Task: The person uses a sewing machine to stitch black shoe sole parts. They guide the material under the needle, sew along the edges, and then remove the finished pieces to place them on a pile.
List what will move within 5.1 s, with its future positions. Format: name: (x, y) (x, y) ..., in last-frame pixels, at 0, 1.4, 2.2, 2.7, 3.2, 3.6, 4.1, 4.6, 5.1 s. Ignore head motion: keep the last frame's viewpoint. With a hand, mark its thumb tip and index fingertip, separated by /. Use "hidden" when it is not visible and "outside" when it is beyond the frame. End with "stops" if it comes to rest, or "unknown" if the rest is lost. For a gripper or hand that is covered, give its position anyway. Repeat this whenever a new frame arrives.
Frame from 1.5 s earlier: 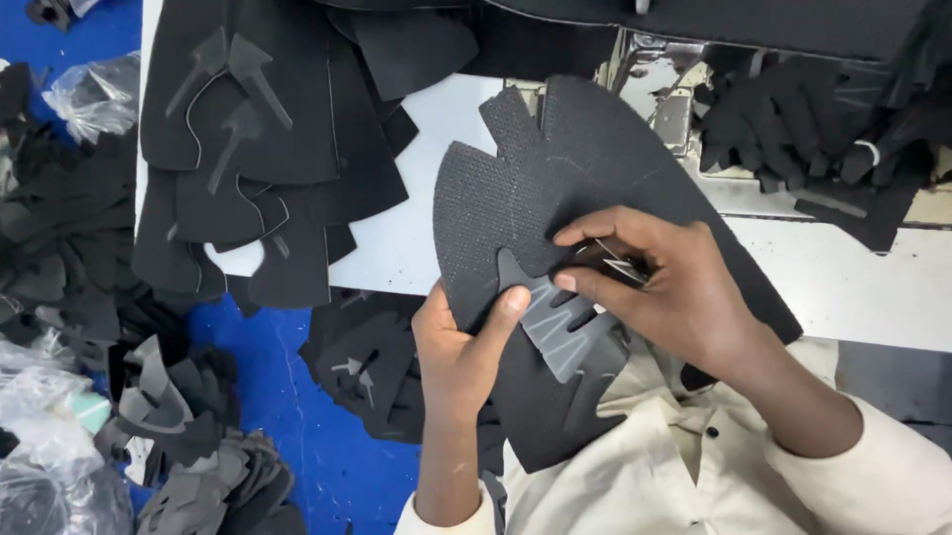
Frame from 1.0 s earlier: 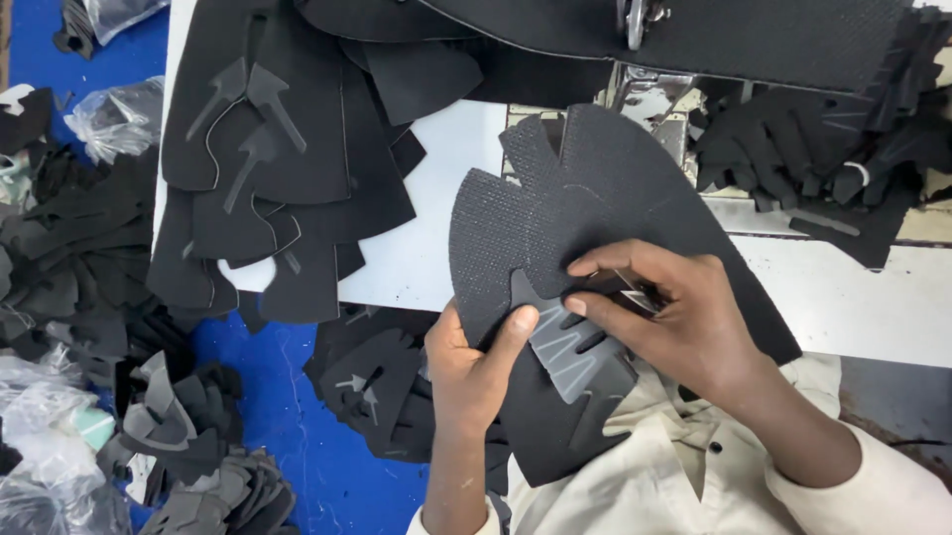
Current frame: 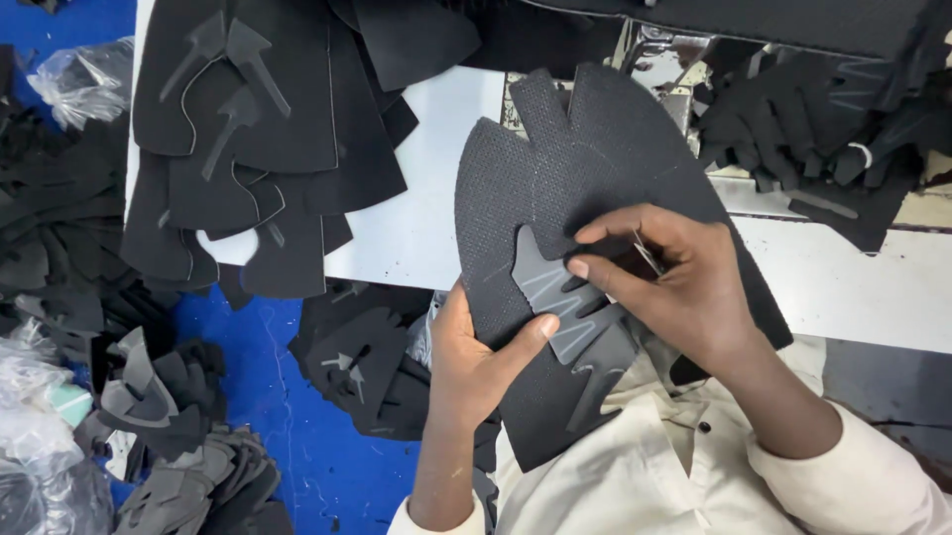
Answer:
black fabric shoe upper: (583, 220) (610, 205) (647, 234) (638, 175) (663, 141) (650, 132) (653, 97) (673, 75) (673, 75)
gray pronged overlay piece: (559, 297) (557, 311) (516, 268) (511, 189) (582, 156) (592, 162) (618, 110) (649, 65) (649, 65)
metal thread snips: (646, 256) (661, 279) (882, 203) (852, 111) hidden hidden hidden hidden hidden
black shoe upper with stitched gray overlay: (714, 18) (714, 18) (714, 18) (714, 18) (714, 18) (714, 18) (714, 18) outside outside
left hand: (550, 319)/(518, 265) (522, 261)/(512, 250) (546, 207)/(575, 174) (550, 127)/(574, 101) (583, 75)/(602, 50) (583, 75)/(595, 48) (583, 17)/outside outside outside
right hand: (580, 267)/(589, 240) (585, 273)/(597, 250) (737, 191)/(750, 134) (723, 109)/(739, 61) outside outside outside outside outside

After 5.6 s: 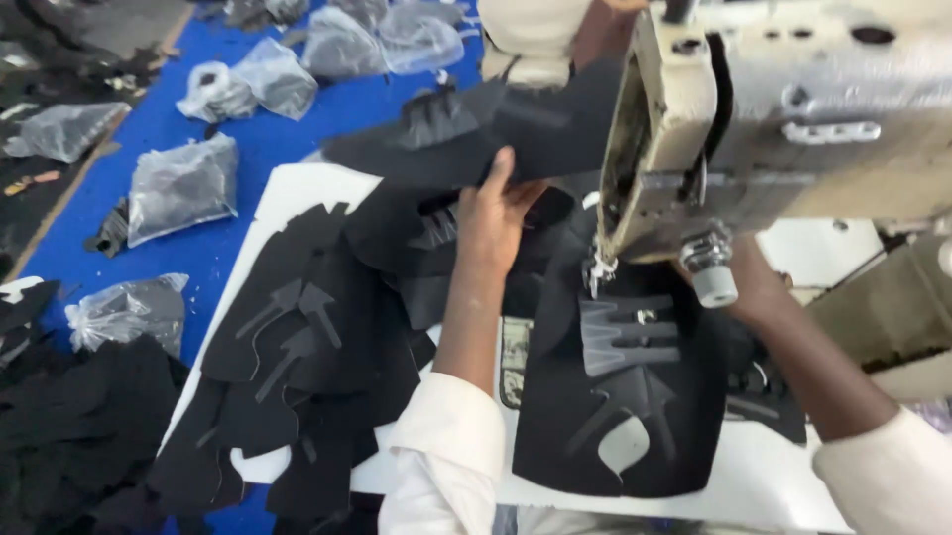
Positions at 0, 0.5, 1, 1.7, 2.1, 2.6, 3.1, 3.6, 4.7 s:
black fabric shoe upper: (628, 339) (651, 376) (662, 365) (662, 364) (654, 364) (648, 363) (649, 369) (647, 365) (627, 358)
gray pronged overlay piece: (622, 333) (630, 355) (632, 332) (632, 333) (629, 335) (632, 345) (633, 351) (630, 352) (616, 355)
metal thread snips: hidden (696, 355) (686, 339) (678, 327) (674, 326) (670, 331) (676, 340) (692, 354) (660, 374)
black shoe upper with stitched gray overlay: (469, 131) (470, 236) stops
left hand: (507, 164)/(527, 177) (575, 384)/(610, 333) (614, 333)/(610, 322) (613, 345)/(616, 323) (612, 347)/(616, 325) (600, 361)/(617, 333) (597, 365)/(615, 338) (599, 361)/(614, 339) (593, 366)/(603, 342)
right hand: (676, 259)/(671, 231) (689, 358)/(686, 324) (659, 347)/(669, 333) (634, 341)/(648, 318) (645, 343)/(647, 315) (650, 347)/(646, 313) (660, 358)/(656, 312) (688, 362)/(661, 324) (682, 372)/(618, 322)

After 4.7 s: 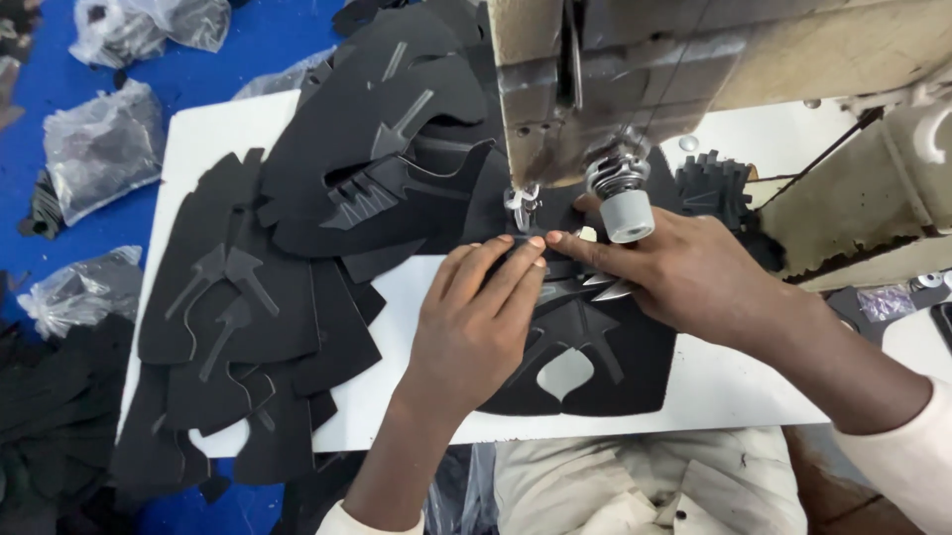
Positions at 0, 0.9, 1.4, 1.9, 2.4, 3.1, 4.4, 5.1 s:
black fabric shoe upper: (571, 275) (556, 298) (522, 286) (523, 281) (523, 269) (556, 273) (571, 241) (553, 245)
gray pronged overlay piece: (553, 276) (533, 291) (490, 274) (489, 263) (490, 254) (535, 263) (548, 239) (538, 238)
metal thread snips: (610, 287) (617, 285) (582, 310) (575, 310) (577, 303) hidden hidden (604, 258)
left hand: (529, 293)/(538, 263) (508, 248)/(504, 228) (501, 218)/(516, 185) (510, 216)/(529, 191) (505, 207)/(517, 171) (513, 220)/(504, 196) (521, 245)/(504, 228) (506, 239)/(498, 226)
right hand: (637, 277)/(554, 236) (637, 289)/(549, 245) (604, 307)/(523, 252) (596, 307)/(535, 251) (606, 302)/(539, 228) (629, 272)/(550, 207) (662, 176)/(664, 155) (602, 248)/(553, 218)

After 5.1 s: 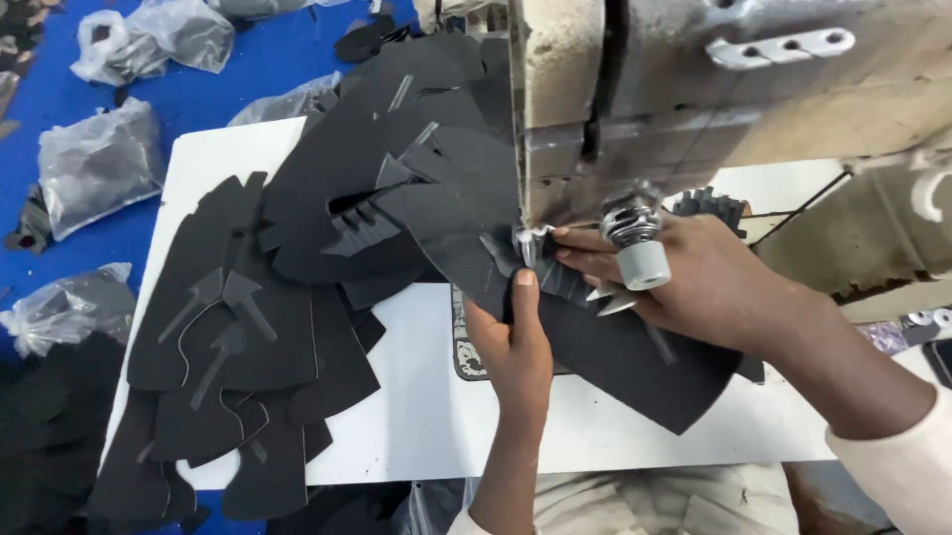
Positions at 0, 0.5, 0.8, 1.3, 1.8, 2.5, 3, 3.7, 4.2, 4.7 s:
black fabric shoe upper: (562, 282) (555, 293) (565, 278) (589, 292) (584, 288) (589, 294) (582, 293) (564, 285) (554, 295) (530, 279)
gray pronged overlay piece: (547, 275) (544, 282) (558, 265) (571, 258) (574, 264) (586, 278) (576, 277) (571, 275) (563, 288) (542, 279)
metal thread snips: (614, 299) (590, 336) (648, 291) (651, 242) (642, 238) (631, 240) (640, 232) (637, 297) (647, 292) hidden
left hand: (515, 275)/(507, 261) (508, 245)/(506, 220) (498, 282)/(472, 229) (559, 264)/(553, 254) (573, 292)/(566, 278) (565, 292)/(561, 280) (567, 298)/(568, 280) (575, 302)/(572, 276) (550, 269)/(515, 239) (525, 262)/(519, 212)
right hand: (611, 289)/(564, 258) (608, 322)/(574, 281) (660, 281)/(631, 231) (625, 264)/(629, 255) (608, 269)/(606, 224) (612, 269)/(603, 223) (620, 250)/(623, 225) (641, 281)/(610, 263) (661, 274)/(573, 255) (663, 305)/(587, 287)

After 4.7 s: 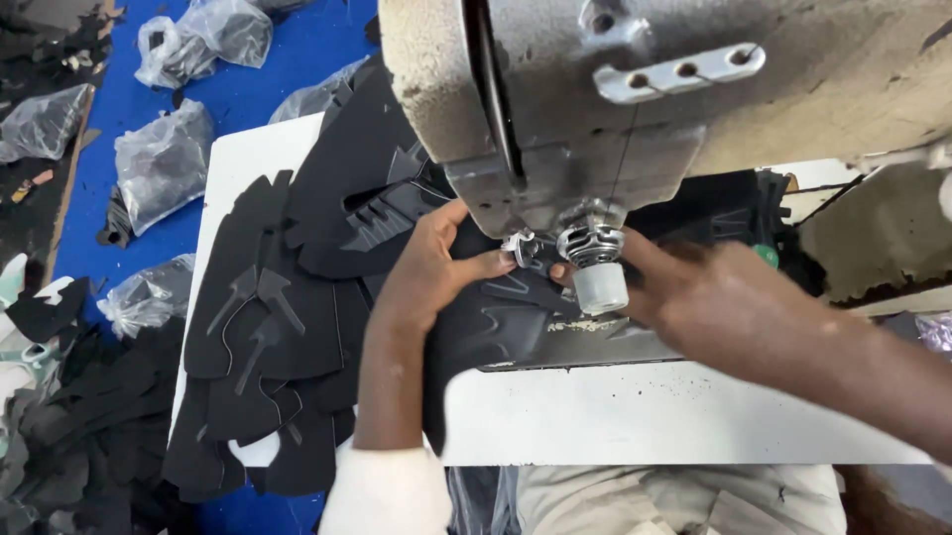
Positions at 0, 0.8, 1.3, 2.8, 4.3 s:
black fabric shoe upper: (521, 282) (549, 257) (548, 254) (511, 286) (514, 284)
gray pronged overlay piece: (533, 282) (523, 271) (523, 265) (522, 271) (524, 274)
metal thread snips: hidden hidden (548, 369) hidden (684, 238)
left hand: (513, 267)/(509, 214) (508, 228)/(520, 206) (513, 229)/(526, 207) (500, 263)/(489, 226) (507, 251)/(506, 203)
right hand: (659, 307)/(581, 289) (587, 368)/(529, 275) (585, 372)/(534, 276) (627, 307)/(557, 255) (655, 241)/(673, 205)

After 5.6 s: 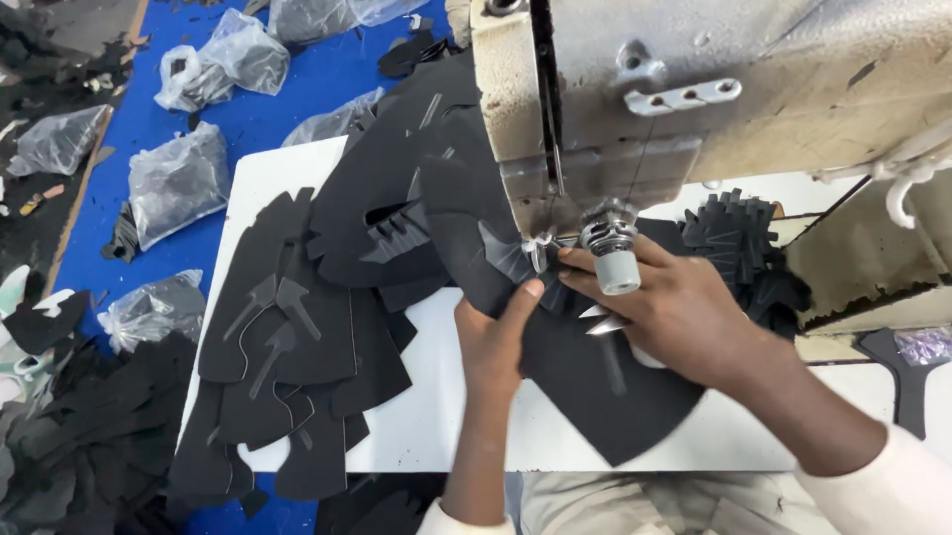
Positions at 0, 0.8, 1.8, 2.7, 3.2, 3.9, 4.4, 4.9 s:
black fabric shoe upper: (553, 290) (556, 288) (556, 300) (582, 309) (580, 309) (575, 307) (571, 298) (566, 295)
gray pronged overlay piece: (528, 265) (524, 270) (555, 277) (566, 281) (562, 280) (567, 279) (556, 269) (561, 266)
metal thread snips: (604, 320) (617, 300) (633, 276) (642, 251) (619, 260) (607, 249) (614, 244) (625, 278)
left hand: (541, 288)/(531, 274) (538, 293)/(531, 299) (551, 314)/(538, 274) (560, 283)/(557, 267) (563, 291)/(552, 270) (549, 287)/(545, 268) (554, 293)/(553, 275) (553, 298)/(560, 261)
right hand: (627, 320)/(564, 273) (622, 298)/(563, 262) (635, 277)/(616, 239) (603, 269)/(601, 259) (594, 277)/(601, 252) (587, 275)/(594, 246) (599, 268)/(600, 238) (632, 276)/(611, 249)

